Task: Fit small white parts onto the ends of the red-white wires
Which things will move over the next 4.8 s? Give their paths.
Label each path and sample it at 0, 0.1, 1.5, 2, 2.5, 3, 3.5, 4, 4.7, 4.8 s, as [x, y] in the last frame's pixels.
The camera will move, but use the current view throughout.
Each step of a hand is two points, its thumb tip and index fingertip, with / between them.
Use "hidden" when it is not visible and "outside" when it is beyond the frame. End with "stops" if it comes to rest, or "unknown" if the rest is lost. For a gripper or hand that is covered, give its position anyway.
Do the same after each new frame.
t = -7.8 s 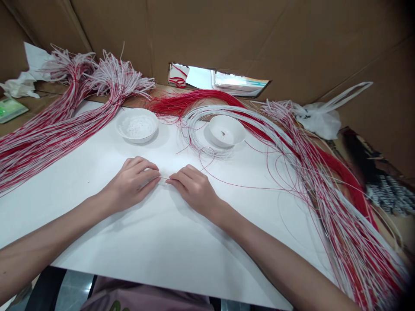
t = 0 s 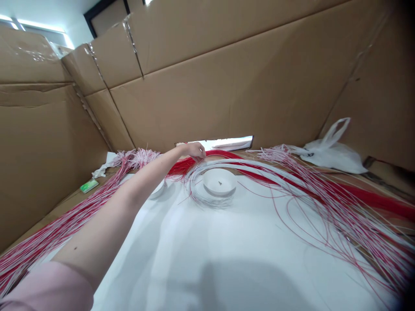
red-white wire: hidden hidden [195, 134] [185, 152] [184, 158] [177, 189] [205, 209] [219, 213] [222, 219] [223, 219]
left hand: [209, 156]/[207, 157] [207, 156]/[206, 156] [195, 132]/[194, 137] [183, 149]/[184, 146] [159, 191]/[163, 197] [160, 205]/[165, 207] [160, 227]/[162, 225] [162, 228]/[166, 229] stops

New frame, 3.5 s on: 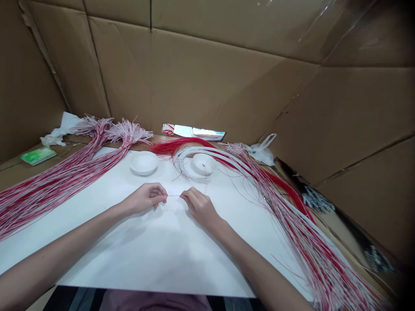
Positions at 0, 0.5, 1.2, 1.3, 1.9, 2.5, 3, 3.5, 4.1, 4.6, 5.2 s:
red-white wire: [207, 183] [214, 186] [220, 190] [221, 190] [221, 192] [220, 192] [225, 193] [229, 196] stops
left hand: [170, 199]/[165, 198] [164, 200]/[167, 201] [166, 201]/[170, 201] [167, 202]/[170, 201] [169, 201]/[170, 201] [168, 204]/[170, 205] [157, 173]/[158, 173] [144, 168]/[146, 168] [147, 161]/[147, 164] [159, 192]/[160, 198] [141, 166]/[144, 169]
right hand: [184, 196]/[182, 200] [177, 204]/[178, 197] [179, 200]/[177, 201] [177, 203]/[175, 200] [178, 201]/[174, 203] [175, 206]/[172, 206] [178, 200]/[174, 203] [181, 199]/[179, 201] stops

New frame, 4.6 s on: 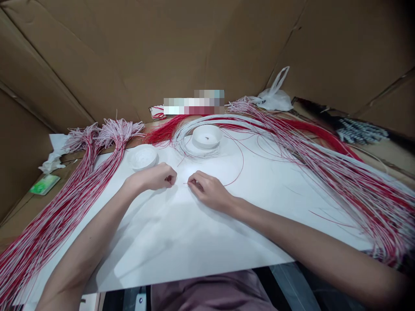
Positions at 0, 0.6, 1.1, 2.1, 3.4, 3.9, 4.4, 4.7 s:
left hand: [168, 183]/[170, 188] [141, 163]/[146, 165] [143, 161]/[146, 163] [167, 182]/[175, 181] [144, 161]/[148, 163] [164, 177]/[166, 182] [163, 166]/[166, 167] [142, 163]/[146, 162]

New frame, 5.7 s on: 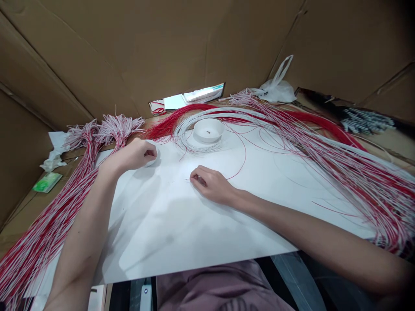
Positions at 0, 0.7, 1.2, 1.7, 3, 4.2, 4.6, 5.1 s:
left hand: [150, 157]/[153, 162] [151, 153]/[153, 154] [142, 160]/[146, 161] [141, 157]/[145, 159] [145, 155]/[147, 152] [163, 170]/[166, 175] [159, 161]/[162, 164] [142, 159]/[146, 162]

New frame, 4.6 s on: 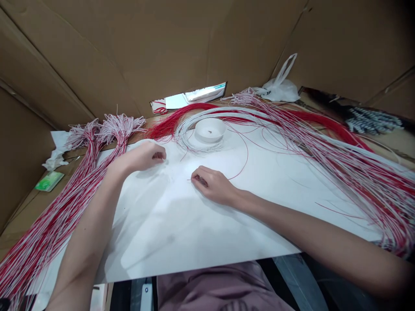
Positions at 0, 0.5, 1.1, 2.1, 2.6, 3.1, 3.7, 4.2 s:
left hand: [160, 161]/[163, 163] [143, 159]/[147, 161] [151, 152]/[156, 155] [145, 158]/[149, 158] [144, 158]/[148, 159] [152, 153]/[153, 156] [160, 169]/[163, 174] [162, 171]/[164, 172]

